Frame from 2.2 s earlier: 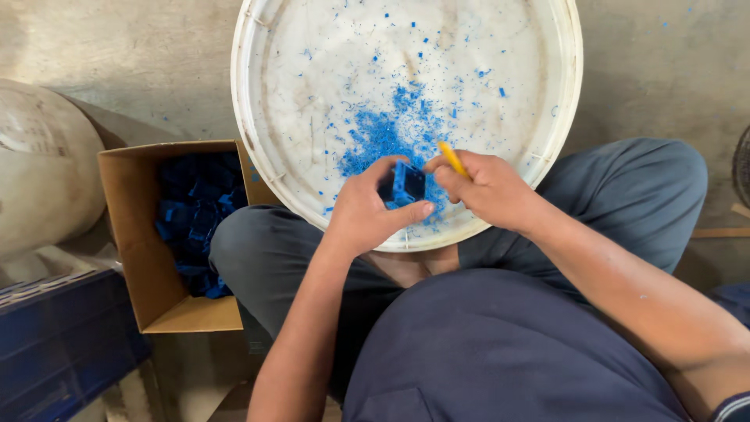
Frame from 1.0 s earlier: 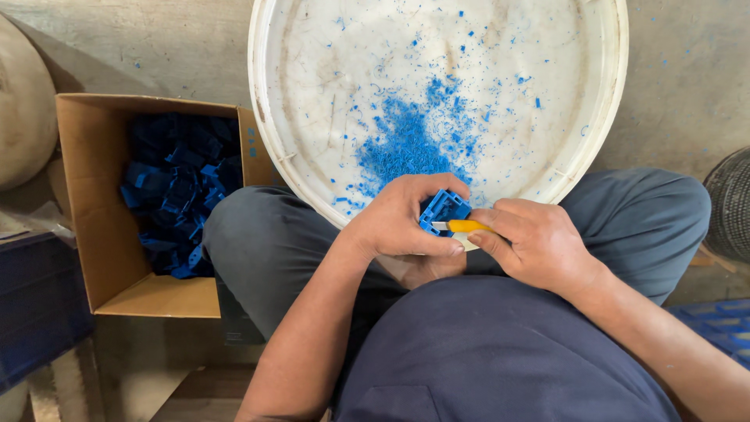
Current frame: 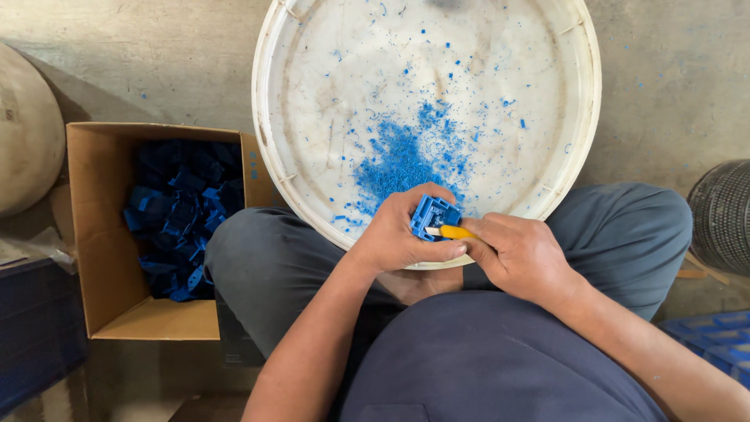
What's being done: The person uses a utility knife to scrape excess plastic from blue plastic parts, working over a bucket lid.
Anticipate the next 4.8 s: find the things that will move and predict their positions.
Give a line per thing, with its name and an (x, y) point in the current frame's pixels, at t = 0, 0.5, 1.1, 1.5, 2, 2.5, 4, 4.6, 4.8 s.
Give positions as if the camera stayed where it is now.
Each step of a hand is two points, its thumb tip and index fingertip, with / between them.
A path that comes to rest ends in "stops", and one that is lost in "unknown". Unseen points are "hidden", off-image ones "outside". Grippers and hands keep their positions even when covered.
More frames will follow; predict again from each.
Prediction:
left hand: (462, 249)/(452, 210) (472, 240)/(448, 201) (462, 244)/(444, 196) (458, 247)/(446, 201) stops

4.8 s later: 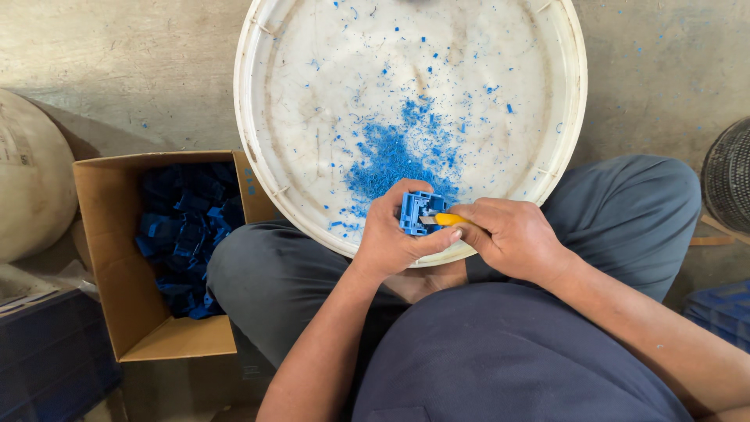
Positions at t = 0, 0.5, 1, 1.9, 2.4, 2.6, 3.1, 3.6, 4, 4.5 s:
blue plastic part: (423, 212) (423, 213) (421, 216) (370, 209) (397, 221) (397, 220) (405, 226) (411, 231) stops
yellow utility knife: (451, 219) (450, 219) (448, 219) (470, 201) (466, 214) (457, 217) (442, 232) (440, 234) (439, 233) (441, 226)
left hand: (460, 233)/(435, 199) (457, 234)/(436, 198) (451, 231)/(433, 197) (405, 225)/(382, 185) (433, 244)/(406, 202) (432, 243)/(405, 199) (434, 253)/(419, 209) (437, 257)/(425, 215) (436, 256)/(425, 213) (435, 244)/(419, 205)
right hand: (457, 230)/(453, 212) (456, 229)/(452, 214) (456, 227)/(450, 216) (480, 216)/(462, 198) (476, 219)/(447, 213) (471, 225)/(443, 223) (453, 242)/(441, 223) (447, 246)/(439, 226) (447, 244)/(440, 224) (452, 231)/(445, 219)

